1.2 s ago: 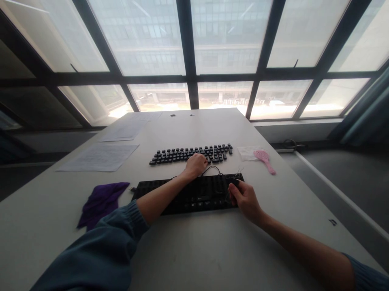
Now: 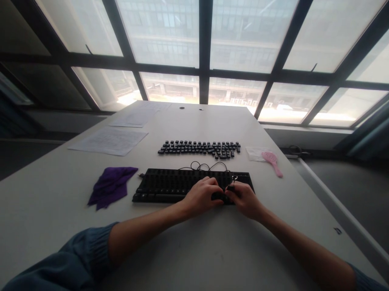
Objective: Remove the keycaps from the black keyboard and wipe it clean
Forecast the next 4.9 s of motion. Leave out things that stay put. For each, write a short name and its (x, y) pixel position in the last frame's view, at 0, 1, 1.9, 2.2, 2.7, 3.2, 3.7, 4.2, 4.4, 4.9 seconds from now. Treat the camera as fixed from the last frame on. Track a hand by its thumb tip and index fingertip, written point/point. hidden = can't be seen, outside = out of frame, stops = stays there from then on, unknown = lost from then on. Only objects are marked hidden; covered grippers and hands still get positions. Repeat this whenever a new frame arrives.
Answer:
wire keycap puller: (232, 185) (238, 182) stops
black keycap: hidden hidden hidden (230, 196) (211, 153) (212, 156) (209, 155) (208, 150) hidden hidden
left hand: (222, 204)/(223, 196) (229, 201)/(231, 198) (229, 198)/(230, 194) (230, 200)/(231, 199) (213, 155)/(214, 153) (214, 157)/(215, 155) (209, 156)/(211, 155) (209, 151)/(209, 151) (209, 150)/(208, 149) (209, 150)/(209, 146)
right hand: (226, 191)/(228, 197) (231, 188)/(231, 193) (232, 186)/(232, 192) (233, 184)/(235, 192) stops

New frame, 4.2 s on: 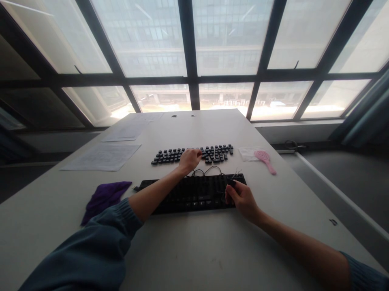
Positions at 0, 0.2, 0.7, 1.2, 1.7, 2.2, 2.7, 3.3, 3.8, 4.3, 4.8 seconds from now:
wire keycap puller: (231, 183) (231, 182) (231, 183) (227, 185) (219, 190) (223, 188) (224, 189) (227, 184) stops
black keycap: hidden hidden hidden hidden hidden hidden hidden (220, 195) (201, 165) (203, 161) hidden
left hand: (202, 156)/(203, 156) (203, 155)/(202, 154) (202, 155)/(202, 151) (212, 199)/(216, 197) (215, 208)/(214, 202) (219, 207)/(218, 204) (219, 205)/(219, 200) (218, 201)/(221, 196) (203, 168)/(204, 165) (204, 162)/(205, 161) (196, 154)/(195, 151)
right hand: (227, 186)/(228, 195) (227, 186)/(229, 195) (227, 186)/(229, 195) (220, 191)/(222, 196) (215, 197)/(217, 202) (218, 195)/(222, 201) (218, 196)/(220, 201) (221, 188)/(222, 193) stops

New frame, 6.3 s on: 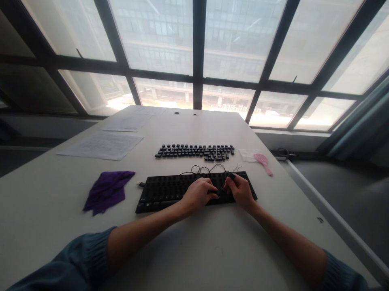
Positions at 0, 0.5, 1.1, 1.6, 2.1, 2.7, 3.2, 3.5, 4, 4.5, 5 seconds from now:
wire keycap puller: (231, 176) (231, 177) (232, 177) (233, 175) (233, 175) (232, 180) (226, 182) (228, 181) stops
wide black keycap: hidden hidden hidden hidden (215, 188) (216, 185) (210, 175) (201, 155) stops
left hand: (217, 197)/(218, 192) (216, 194)/(216, 195) (215, 193)/(217, 194) (215, 193)/(216, 193) (213, 188)/(216, 188) (215, 185)/(216, 185) (210, 176)/(211, 175) (200, 157)/(200, 155) (201, 158)/(200, 159) (197, 159)/(196, 157) (199, 158)/(197, 156)
right hand: (227, 178)/(227, 186) (227, 178)/(227, 186) (227, 178)/(227, 185) (228, 175)/(228, 183) (229, 175)/(228, 183) (226, 183)/(225, 186) (221, 186)/(223, 192) (223, 184)/(224, 189) stops

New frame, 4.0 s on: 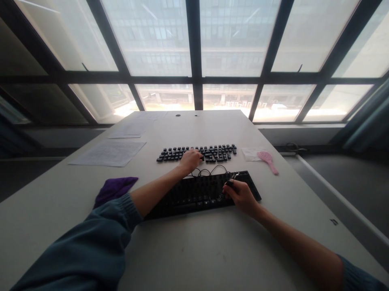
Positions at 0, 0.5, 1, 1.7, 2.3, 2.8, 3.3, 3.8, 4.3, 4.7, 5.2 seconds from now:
wire keycap puller: (230, 184) (229, 183) (230, 183) (228, 185) (223, 187) (222, 186) (223, 186) (222, 189) (224, 188) stops
left hand: (202, 160)/(201, 161) (198, 161)/(197, 159) (199, 160)/(198, 158) (220, 207)/(218, 200) (219, 206)/(219, 200) (219, 206)/(219, 198) (219, 206)/(220, 198) (221, 207)/(217, 201) (222, 206)/(220, 201) stops
right hand: (224, 187)/(225, 192) (224, 187)/(225, 193) (225, 186)/(225, 191) (223, 189)/(223, 194) (219, 193)/(222, 199) (218, 191)/(222, 197) (218, 191)/(222, 199) (218, 198)/(220, 201) (218, 196)/(222, 200) stops

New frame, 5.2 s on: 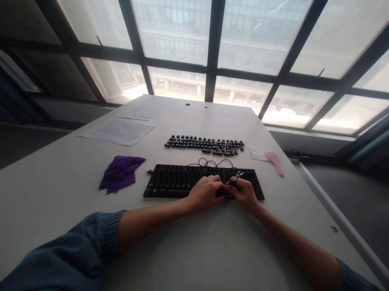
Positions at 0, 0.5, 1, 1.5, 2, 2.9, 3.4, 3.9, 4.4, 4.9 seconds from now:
wire keycap puller: (233, 181) (239, 177) (240, 173) (241, 173) (240, 172) (242, 171) (241, 171) stops
black keycap: hidden (225, 191) (225, 189) (216, 166) (209, 154) stops
black keycap: hidden hidden hidden hidden hidden hidden hidden (220, 192) (218, 179) (204, 153)
left hand: (225, 197)/(225, 192) (225, 199)/(226, 190) (227, 194)/(226, 191) (219, 169)/(221, 165) (210, 156)/(209, 154) (217, 171)/(215, 171) (219, 199)/(221, 192) (220, 197)/(220, 193) (219, 182)/(220, 177) (205, 155)/(205, 151)
right hand: (227, 186)/(228, 190) (233, 178)/(231, 184) (234, 173)/(232, 180) stops

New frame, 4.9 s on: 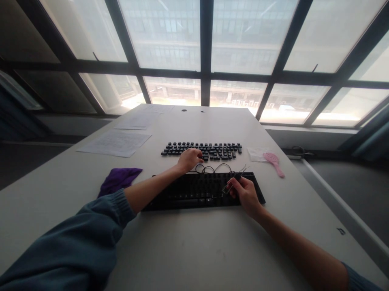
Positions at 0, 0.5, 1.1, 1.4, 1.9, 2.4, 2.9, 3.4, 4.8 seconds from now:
wire keycap puller: (236, 177) (237, 177) (235, 182) (230, 182) (217, 182) (211, 183) (213, 184) (217, 181) (217, 177)
black keycap: hidden hidden hidden hidden hidden hidden hidden (209, 193) (191, 153)
left hand: (203, 161)/(202, 157) (203, 161)/(202, 158) (209, 199)/(209, 194) (211, 211)/(209, 200) (208, 205)/(205, 194) (208, 205)/(205, 194) (212, 202)/(209, 194) (212, 198)/(211, 192) (193, 156)/(193, 153)
right hand: (232, 178)/(229, 184) (232, 179)/(229, 185) (228, 185)/(226, 190) (224, 185)/(223, 189) (211, 187)/(211, 191) (207, 188)/(211, 193) (208, 189)/(209, 194) (211, 186)/(211, 190) (212, 180)/(215, 188)

